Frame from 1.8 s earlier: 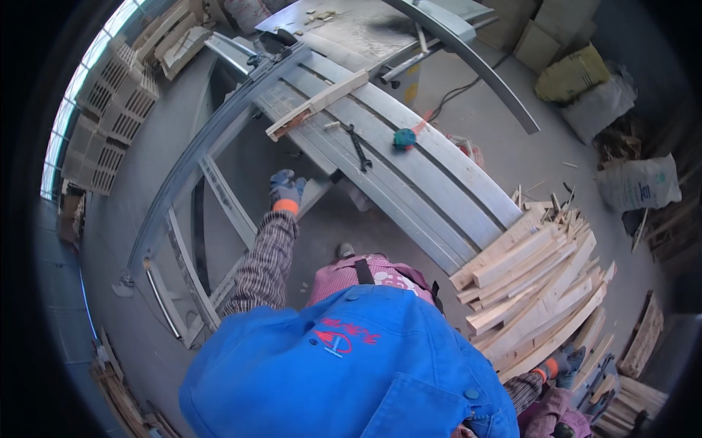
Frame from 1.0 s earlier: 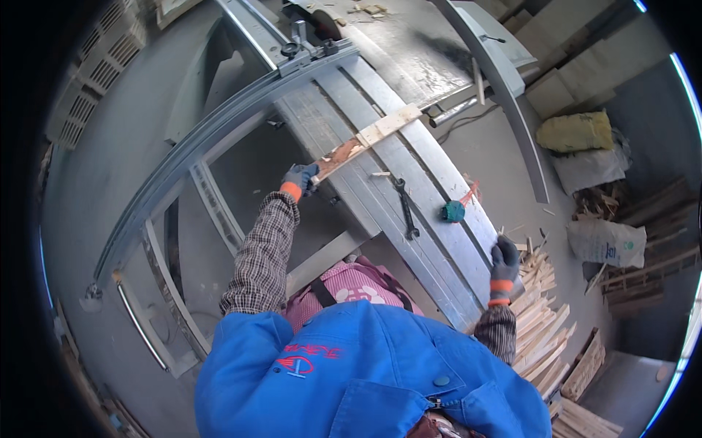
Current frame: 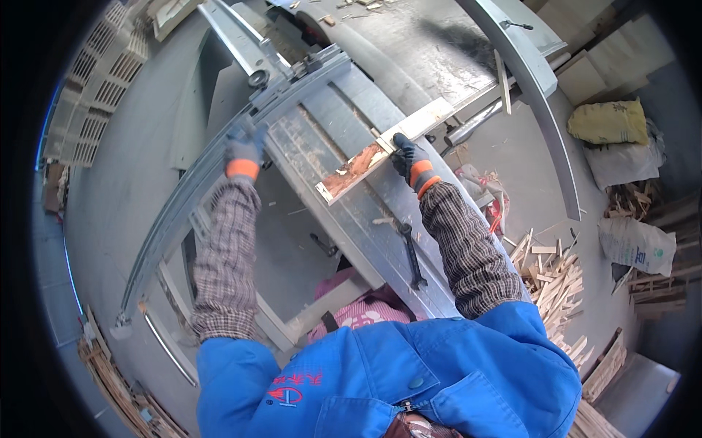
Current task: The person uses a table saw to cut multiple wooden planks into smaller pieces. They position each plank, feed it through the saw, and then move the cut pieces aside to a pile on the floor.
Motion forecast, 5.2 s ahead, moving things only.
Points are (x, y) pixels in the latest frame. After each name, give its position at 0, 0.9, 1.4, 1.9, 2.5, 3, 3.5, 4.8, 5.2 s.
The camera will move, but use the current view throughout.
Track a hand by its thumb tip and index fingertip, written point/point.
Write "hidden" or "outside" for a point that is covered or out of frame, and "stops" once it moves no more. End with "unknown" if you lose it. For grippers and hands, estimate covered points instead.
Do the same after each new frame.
wooden plank with reddish bark patch: (386, 148) (342, 113) (321, 101) (318, 104) (319, 102) (321, 93) (325, 89) (313, 90) (315, 89)
metal sliding saw table with fence: (384, 208) (384, 208) (384, 208) (384, 208) (384, 208) (363, 188) (362, 185) stops
left hand: (258, 128)/(246, 126) (256, 130)/(253, 130) (273, 142)/(270, 148) (274, 144)/(273, 151) (283, 150)/(266, 150) (290, 135)/(254, 114) stops
right hand: (392, 135)/(391, 149) (354, 99)/(352, 109) (330, 91)/(331, 99) (328, 94)/(335, 106) (322, 96)/(346, 105) (316, 96)/(335, 105) (328, 84)/(345, 94) (352, 85)/(361, 88) (389, 69)/(375, 53)

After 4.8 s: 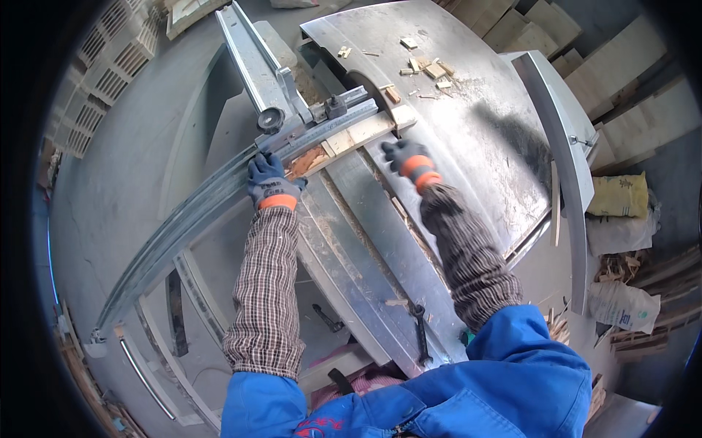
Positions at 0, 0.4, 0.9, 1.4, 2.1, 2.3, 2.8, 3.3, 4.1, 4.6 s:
wooden plank with reddish bark patch: (342, 142) (344, 142) (338, 141) (331, 136) (336, 136) (346, 140) (440, 239) (517, 437) outside hidden
small wooden offcut block: (405, 115) (408, 120) (506, 283) (507, 306) hidden hidden hidden hidden hidden hidden
metal sliding saw table with fence: (373, 246) (374, 248) (382, 268) (369, 262) (380, 265) (387, 263) (383, 254) stops
left hand: (304, 182)/(270, 152) (302, 182)/(269, 151) (294, 178)/(261, 148) (292, 176)/(265, 143) (297, 181)/(283, 157) (310, 182)/(294, 155) (422, 270)/(413, 256) (479, 437)/(489, 425) (466, 426)/(466, 415) (462, 434)/(467, 420)
right hand: (385, 143)/(392, 147) (425, 131)/(412, 109) (501, 295)/(515, 281) (501, 316)/(509, 312) (519, 362)/(526, 355) (517, 368)/(525, 361) (492, 394)/(502, 376) (503, 437)/(508, 435) outside outside

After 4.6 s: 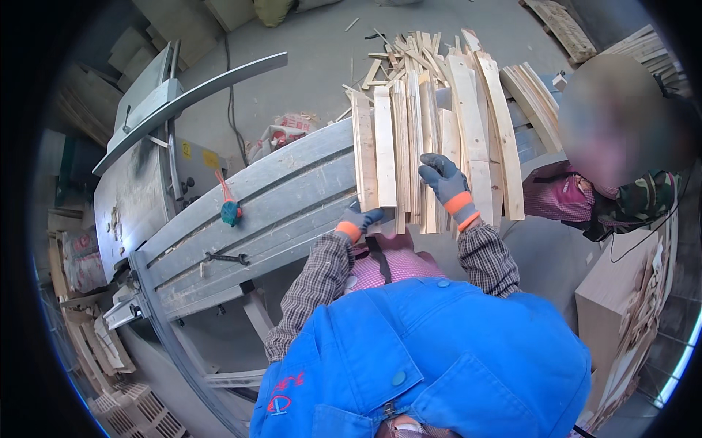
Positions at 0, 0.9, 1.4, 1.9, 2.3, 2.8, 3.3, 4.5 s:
knotty wooden plank: (365, 151) (225, 232) (192, 235) (164, 225) (157, 223) (147, 223) (139, 250) (145, 248)
metal sliding saw table with fence: (230, 235) (230, 235) (230, 235) (230, 235) (230, 235) (230, 235) (230, 235) (200, 258)
left hand: (381, 212)/(373, 200) (252, 295)/(252, 277) (169, 338)/(169, 334) (125, 323)/(121, 330) (123, 294)/(127, 301) (163, 277)/(154, 279) (156, 263)/(141, 268) (156, 260)/(140, 263)
right hand: (423, 169)/(423, 159) (243, 229)/(248, 230) (188, 222)/(196, 225) (161, 218)/(167, 218) (153, 217)/(159, 216) (144, 219)/(149, 220) (148, 250)/(157, 246) (143, 215)/(139, 218)

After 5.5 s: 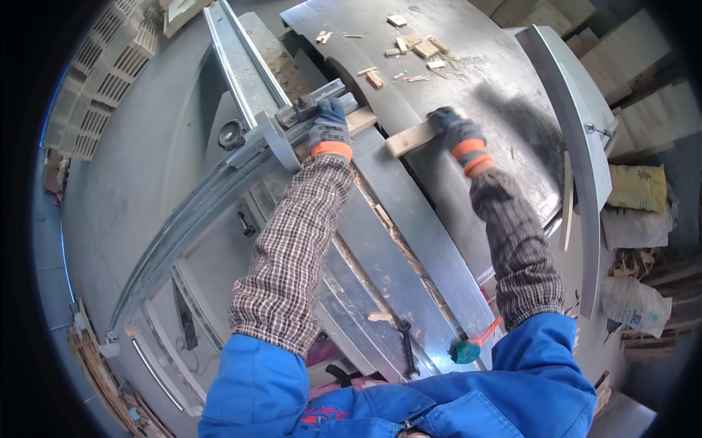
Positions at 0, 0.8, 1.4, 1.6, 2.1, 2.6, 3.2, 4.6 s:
knotty wooden plank: (355, 123) (347, 123) (354, 123) (360, 119) (352, 118) (351, 116) (350, 112) (382, 167)
short cut wooden piece: (419, 135) (367, 135) (371, 135) (373, 134) (367, 131) (365, 127) (362, 125) (386, 188)
metal sliding saw table with fence: (378, 257) (364, 262) (372, 266) (372, 266) (364, 257) (358, 253) (357, 249) (393, 253)
left hand: (350, 134)/(338, 97) (331, 143)/(332, 112) (354, 136)/(333, 110) (346, 135)/(328, 110) (335, 158)/(335, 126) (337, 153)/(333, 120) (334, 149)/(332, 117) (370, 202)/(361, 164)
right hand: (442, 132)/(432, 115) (353, 141)/(365, 150) (361, 149)/(366, 155) (352, 147)/(358, 149) (348, 140)/(355, 150) (341, 137)/(352, 145) (344, 135)/(350, 143) (402, 178)/(412, 156)

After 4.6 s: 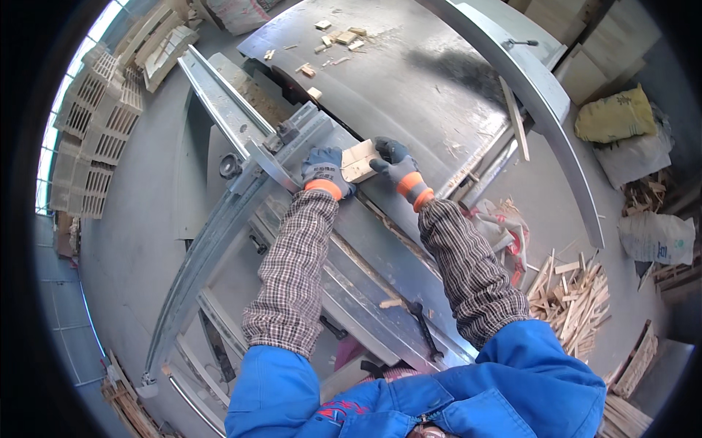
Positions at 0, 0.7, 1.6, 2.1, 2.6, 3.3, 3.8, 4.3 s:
knotty wooden plank: (353, 154) (451, 308) (542, 437) (572, 432) (571, 427) (563, 434) (563, 434) hidden
short cut wooden piece: (359, 170) (479, 320) outside outside (573, 432) outside outside hidden
pale wooden plank: hidden hidden (549, 393) (549, 393) (549, 393) (549, 378) (530, 373) (474, 301)
left hand: (351, 187)/(337, 157) (448, 315)/(446, 288) (484, 393)/(490, 380) (424, 397)/(422, 390) (461, 420)/(457, 416) (402, 405)/(405, 395) (358, 384)/(360, 371) (423, 354)/(416, 332)
right hand: (371, 159)/(378, 139) (484, 300)/(476, 281) outside/(548, 430) (570, 429)/(574, 434) (567, 424)/(575, 429) (536, 379)/(561, 372) (534, 378)/(542, 354) (464, 320)/(473, 287)

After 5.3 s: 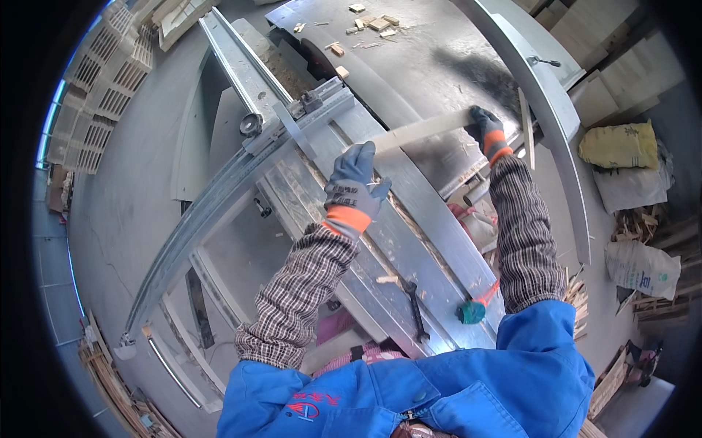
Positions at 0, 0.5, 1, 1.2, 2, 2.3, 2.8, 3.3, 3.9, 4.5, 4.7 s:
pale wooden plank: (415, 132) (362, 106) (359, 105) (358, 104) (348, 108) (342, 109) (326, 112) (333, 110) (469, 242) (548, 415) (540, 436)
pale wooden offcut: hidden hidden hidden hidden (402, 81) (458, 145) (506, 278) hidden hidden hidden hidden
metal sliding saw table with fence: (371, 224) (372, 236) (370, 235) (372, 234) (370, 234) (371, 235) (346, 238) (342, 237) (371, 223) stops
left hand: (383, 181)/(366, 142) (348, 128)/(326, 94) (346, 127)/(327, 94) (345, 126)/(328, 92) (343, 121)/(326, 90) (339, 121)/(323, 89) (324, 119)/(317, 91) (326, 124)/(322, 106) (460, 243)/(459, 227) (410, 269)/(405, 260) (404, 264)/(401, 257)
right hand: (474, 107)/(470, 109) (399, 81)/(411, 72) (398, 89)/(389, 72) (398, 93)/(390, 73) (411, 95)/(422, 85) (469, 152)/(462, 159) (511, 280)/(509, 290) (515, 281)/(514, 284) (482, 289)/(476, 276) (539, 412)/(534, 410) (532, 434)/(527, 437)

